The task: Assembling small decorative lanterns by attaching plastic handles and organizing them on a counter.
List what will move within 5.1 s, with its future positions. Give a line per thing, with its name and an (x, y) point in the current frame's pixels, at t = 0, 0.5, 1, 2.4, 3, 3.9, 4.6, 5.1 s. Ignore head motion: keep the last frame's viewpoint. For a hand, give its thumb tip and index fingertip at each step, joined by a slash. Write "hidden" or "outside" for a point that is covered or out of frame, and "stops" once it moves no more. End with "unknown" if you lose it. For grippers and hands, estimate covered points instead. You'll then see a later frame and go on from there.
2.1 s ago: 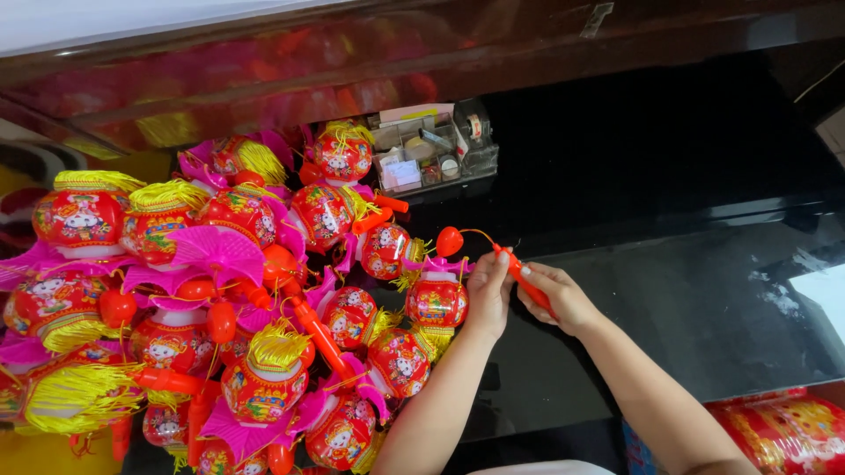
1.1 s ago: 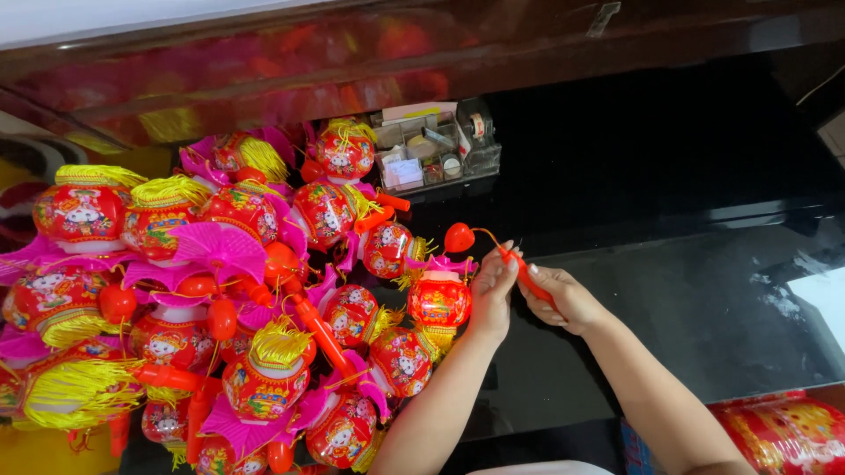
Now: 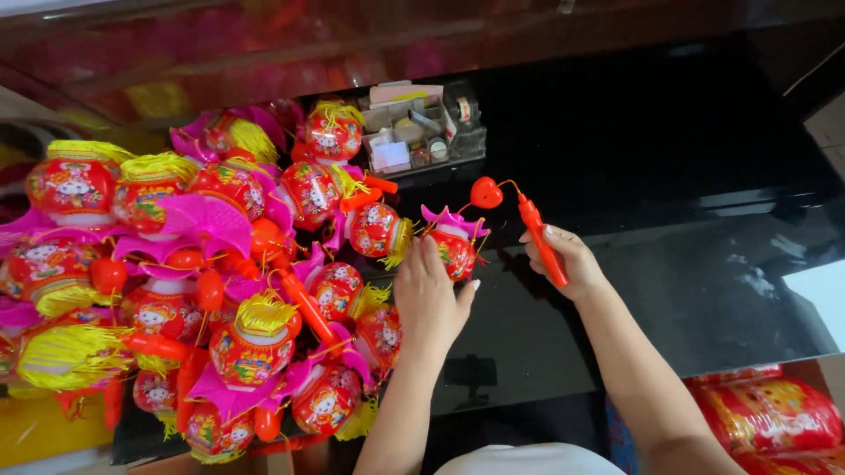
red lantern with pink roof and yellow tassel: (452, 251) (487, 256) (482, 305) (499, 315) (507, 344) (503, 339) (490, 316) (480, 306)
red plastic lantern handle: (543, 243) (526, 248) (530, 297) (529, 280) (556, 326) (550, 322) (546, 312) (539, 316)
left hand: (475, 285)/(429, 238) (509, 245)/(467, 232) (468, 300)/(460, 291) (496, 320)/(496, 300) (516, 367)/(501, 368) (510, 377)/(494, 355) (487, 316)/(488, 289) (440, 289)/(511, 299)
right hand: (544, 228)/(527, 236) (529, 235)/(512, 234) (540, 280)/(513, 290) (531, 347)/(535, 299) (537, 383)/(559, 345) (531, 379)/(550, 340) (554, 291)/(530, 308) (550, 293)/(523, 303)

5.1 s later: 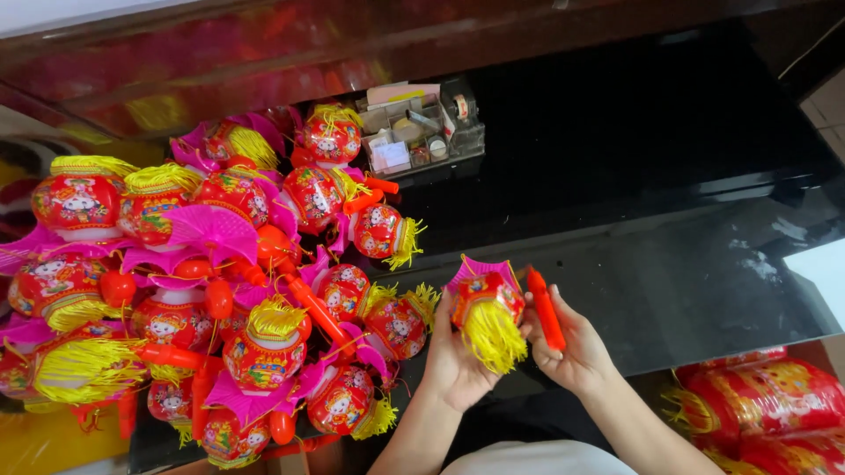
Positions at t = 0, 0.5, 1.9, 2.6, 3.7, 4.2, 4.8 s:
red lantern with pink roof and yellow tassel: (487, 305) (503, 324) (465, 276) (433, 265) stops
red plastic lantern handle: (545, 311) (564, 314) (544, 280) (547, 281) (538, 259) stops
left hand: (447, 290)/(517, 297) (507, 340)/(500, 293) (494, 280)/(443, 291) (555, 261)/(547, 251) (507, 232)/(511, 227) stops
right hand: (555, 288)/(529, 299) (561, 284)/(546, 309) (543, 266)/(524, 267) (549, 271)/(537, 290) (560, 274)/(553, 288) (563, 273)/(561, 281) (556, 277)/(562, 269)

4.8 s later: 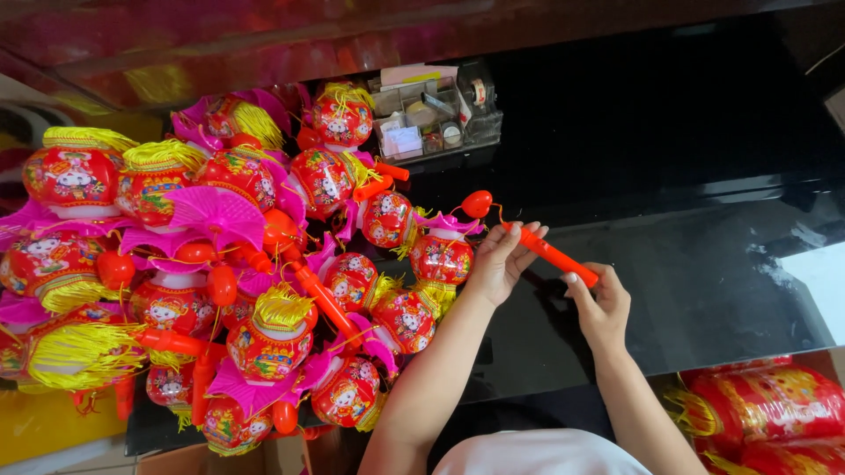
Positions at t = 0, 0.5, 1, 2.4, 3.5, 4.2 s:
red plastic lantern handle: (554, 256) (554, 260) (550, 265) (516, 303) (526, 252) (515, 183)
pair of small blue and white batteries: hidden hidden hidden (501, 261) hidden (505, 187)
left hand: (517, 226)/(520, 224) (520, 228)/(522, 227) (519, 230)/(522, 230) (490, 226)/(509, 230) (489, 233)/(509, 238) (486, 239)/(494, 238)
right hand: (570, 276)/(576, 268) (570, 276)/(571, 271) (552, 280)/(562, 269) (506, 310)/(509, 296) (512, 267)/(521, 245) (497, 192)/(519, 176)

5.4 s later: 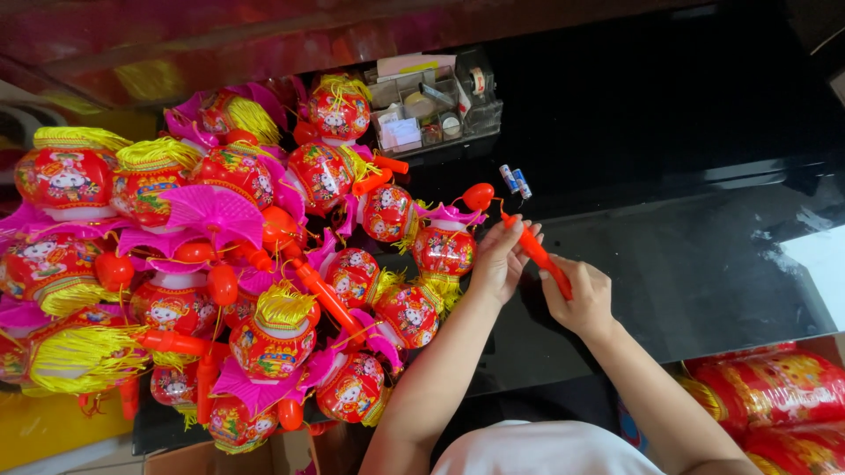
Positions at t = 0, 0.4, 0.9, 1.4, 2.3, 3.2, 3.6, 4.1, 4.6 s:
right hand: (548, 269)/(553, 259) (543, 266)/(555, 259) (543, 265)/(550, 261) (545, 261)/(556, 250) (547, 256)/(553, 258) (547, 251)/(562, 248) stops

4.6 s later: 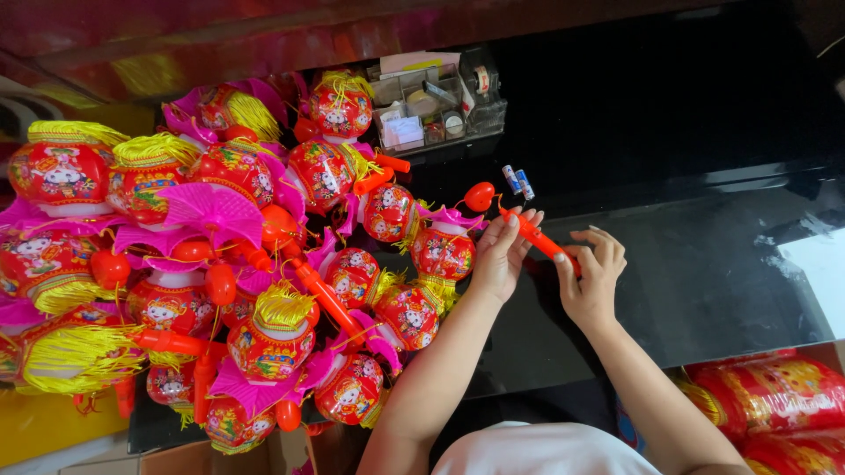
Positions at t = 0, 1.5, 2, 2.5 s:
red lantern with pink roof and yellow tassel: (444, 251) (523, 378) (479, 327) (437, 365)
red plastic lantern handle: (541, 243) (571, 278) (529, 296) (477, 278)
left hand: (515, 216)/(520, 207) (503, 419)/(498, 306) (461, 336)/(442, 298) (439, 409)/(375, 333)
right hand: (555, 254)/(563, 256) (591, 312)/(566, 298) (542, 315)/(525, 321) (489, 345)/(477, 334)

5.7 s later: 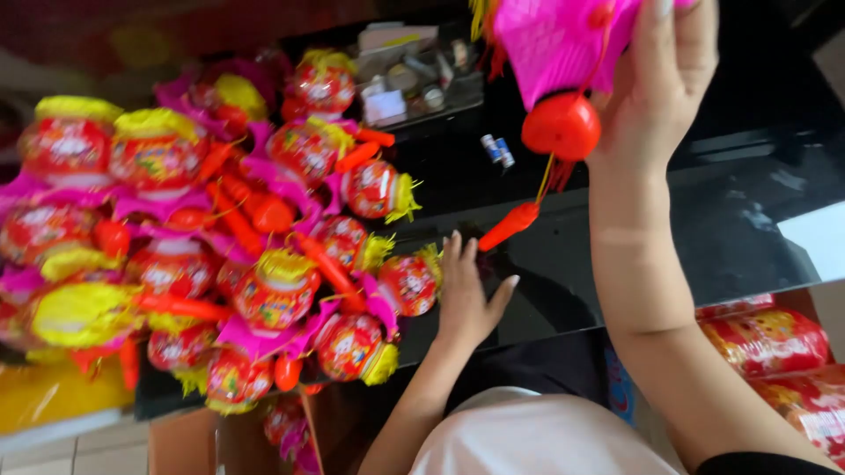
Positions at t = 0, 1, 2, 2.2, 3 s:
red lantern with pink roof and attached handle: (561, 33) (459, 165) (476, 169) (479, 184) (488, 184)
left hand: (514, 278)/(476, 240) (497, 184)/(430, 162) (477, 187)/(465, 160) (509, 209)/(471, 176) (501, 220)/(502, 217)
right hand: (664, 11)/outside (524, 223)/(526, 180) (496, 203)/(496, 149) (498, 213)/(496, 151) (503, 217)/(502, 163)

